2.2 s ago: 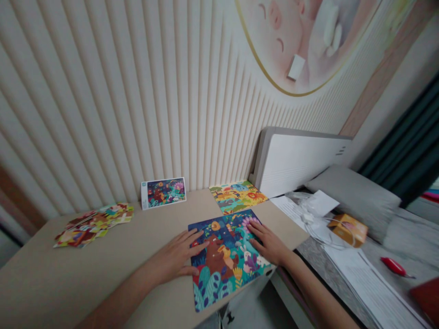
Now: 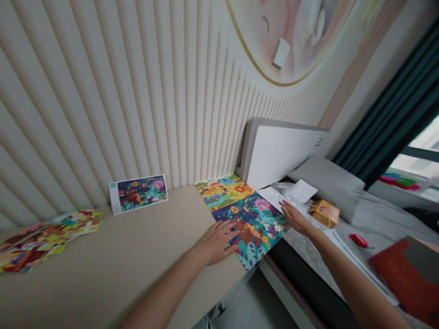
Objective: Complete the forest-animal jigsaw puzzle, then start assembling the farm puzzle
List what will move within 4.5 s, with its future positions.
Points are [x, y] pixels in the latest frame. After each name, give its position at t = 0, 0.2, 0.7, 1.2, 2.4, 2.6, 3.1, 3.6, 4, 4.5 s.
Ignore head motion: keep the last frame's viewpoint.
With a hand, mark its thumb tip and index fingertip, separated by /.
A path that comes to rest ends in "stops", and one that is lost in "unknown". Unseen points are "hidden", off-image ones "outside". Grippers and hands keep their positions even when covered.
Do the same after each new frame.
assembled dark blue forest puzzle: [251, 228] [250, 228] [250, 228] [256, 221] stops
folded puzzle picture leaflet: [139, 194] [139, 194] [139, 194] [139, 194] [139, 194] [141, 193] [138, 194] [132, 217] [116, 243] [113, 233]
pile of loose farm puzzle pieces: [47, 239] [47, 239] [47, 239] [47, 239] [27, 256] [44, 255] [55, 272] hidden hidden hidden
left hand: [238, 248]/[241, 232] [238, 249]/[241, 233] [238, 247]/[241, 233] [118, 234]/[127, 219] [53, 235]/[61, 228] [62, 235]/[74, 225] [92, 241]/[99, 232] [87, 255]/[83, 221] [69, 240]/[76, 222] [23, 249]/[53, 221]
right hand: [282, 209]/[279, 202] [279, 217]/[276, 208] [277, 218]/[274, 209] [164, 242]/[161, 237] [80, 220]/[83, 212] [157, 189]/[166, 178] [154, 197]/[159, 198] [162, 208]/[164, 213] [147, 223]/[148, 232] [149, 221]/[146, 225]

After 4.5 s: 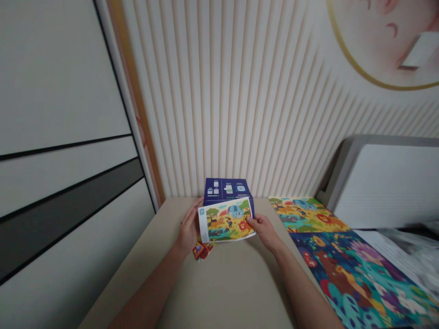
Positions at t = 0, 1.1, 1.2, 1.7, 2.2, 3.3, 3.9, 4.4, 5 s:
folded puzzle picture leaflet: [227, 218] [231, 220] [232, 221] [232, 224] [231, 193] stops
pile of loose farm puzzle pieces: [203, 249] [203, 249] [203, 249] [203, 249] [207, 230] [214, 242] [224, 242] stops
right hand: [247, 218]/[241, 220] [253, 218]/[245, 216] [253, 216]/[246, 213] [250, 215]/[250, 211] [242, 193]/[245, 191] [226, 243]/[221, 229] [236, 226]/[233, 219] unknown

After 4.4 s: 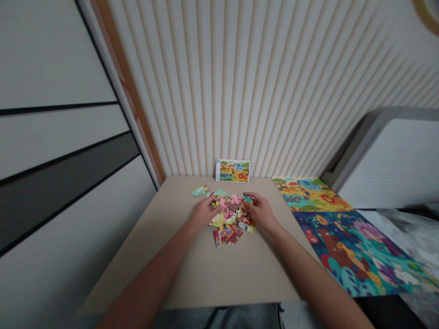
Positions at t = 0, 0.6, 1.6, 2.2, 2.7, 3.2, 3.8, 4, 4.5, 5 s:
folded puzzle picture leaflet: [233, 171] [233, 171] [232, 171] [233, 189] [215, 188] [219, 177] [224, 181] [222, 185] [225, 192] [226, 189]
left hand: [222, 207]/[221, 204] [215, 199]/[214, 195] [207, 200]/[205, 189] [214, 204]/[203, 178] [192, 184]/[193, 185] [195, 183]/[191, 177] [199, 185]/[196, 175] [186, 187]/[205, 181] [204, 189]/[208, 188] [209, 191]/[208, 182]

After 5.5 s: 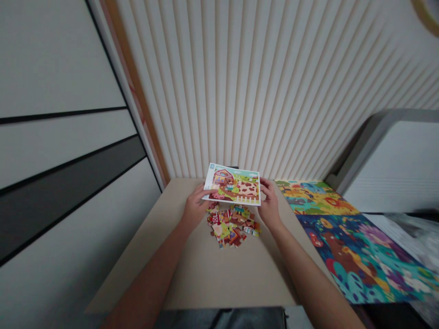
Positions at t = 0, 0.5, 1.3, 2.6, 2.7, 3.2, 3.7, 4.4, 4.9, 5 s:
folded puzzle picture leaflet: [233, 185] [235, 185] [237, 171] [234, 173] stops
pale mint puzzle pieces: hidden hidden [207, 192] [207, 192] [207, 192] [204, 197] [193, 191] [208, 194] [215, 197] [217, 197]
pale mint puzzle piece: hidden hidden [223, 196] [221, 203] [224, 202] [213, 192] [206, 192] [231, 194] stops
left hand: [210, 197]/[217, 191] [212, 200]/[221, 190] [205, 202]/[205, 194] [212, 208]/[217, 198] [214, 210]/[219, 199] [202, 192]/[203, 192] [190, 188]/[188, 188] [203, 189]/[199, 188] [210, 193]/[212, 193] [213, 194]/[215, 193]
right hand: [252, 193]/[252, 190] [253, 188]/[251, 183] [245, 175]/[246, 174] [228, 209]/[228, 197] [230, 209]/[229, 195] [215, 189]/[219, 191] [206, 199]/[207, 188] [232, 196]/[236, 199] [234, 198]/[234, 188] [233, 199]/[233, 189]

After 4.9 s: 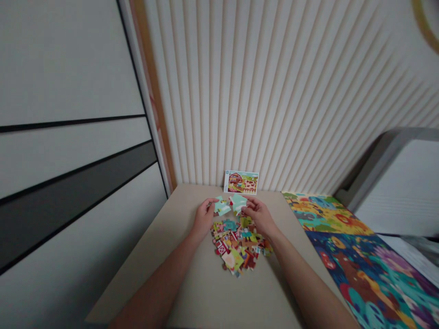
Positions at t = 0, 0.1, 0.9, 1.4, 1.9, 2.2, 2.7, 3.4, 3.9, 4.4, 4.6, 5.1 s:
pale mint puzzle pieces: [222, 207] [224, 206] [228, 205] [231, 206] [233, 213] [234, 213] [230, 206] [220, 197] [232, 208] hidden hidden hidden
pale mint puzzle piece: [237, 203] [238, 204] [241, 207] [247, 199] [242, 206] [243, 205] [253, 201] [244, 205] [244, 208] [265, 209] [266, 209] [270, 211]
red and mint puzzle piece: hidden hidden hidden hidden hidden hidden hidden hidden hidden [223, 206] [222, 205] [232, 210]
left hand: [217, 202]/[219, 202] [220, 203]/[222, 202] [226, 206]/[224, 204] [231, 213]/[230, 204] [234, 217]/[231, 201] [235, 218]/[232, 203] [231, 212]/[224, 200] [223, 204]/[214, 195] [233, 217]/[229, 200] [220, 210]/[216, 202] [221, 211]/[217, 204] [227, 212]/[229, 205]
right hand: [242, 209]/[241, 198] [241, 210]/[241, 199] [243, 207]/[243, 204] [252, 200]/[251, 203] [244, 205]/[243, 206] [246, 203]/[246, 204] [256, 199]/[256, 199] [247, 204]/[249, 202] [244, 207]/[244, 200] [270, 209]/[270, 202] [258, 211]/[258, 205] [245, 214]/[243, 204]

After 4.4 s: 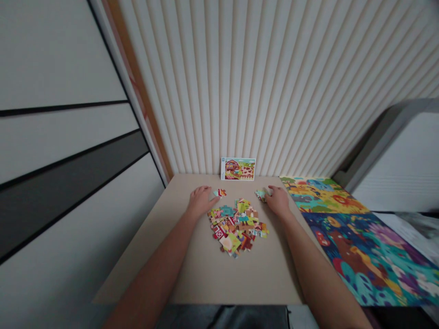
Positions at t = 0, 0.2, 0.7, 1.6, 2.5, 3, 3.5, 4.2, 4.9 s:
red and mint puzzle piece: [220, 193] [219, 192] [229, 196] hidden hidden hidden hidden hidden hidden
yellow-green puzzle piece: hidden hidden hidden [225, 203] [221, 194] [225, 193] stops
cream and green puzzle piece: hidden hidden hidden [244, 205] [246, 193] [238, 190] [251, 192] [266, 194] hidden
yellow-green puzzle piece: hidden hidden hidden hidden [239, 205] [239, 205] [239, 205] [238, 205] [240, 191]
left hand: [217, 197]/[213, 190] [219, 198]/[215, 191] [223, 198]/[225, 192] [224, 202]/[223, 209] [224, 196]/[221, 193] [227, 198]/[223, 193] [224, 195]/[219, 192] stops
right hand: [267, 194]/[267, 186] [255, 196]/[254, 190] [241, 199]/[240, 190] [254, 213]/[253, 210] [251, 193]/[252, 195] [245, 191]/[244, 190] unknown

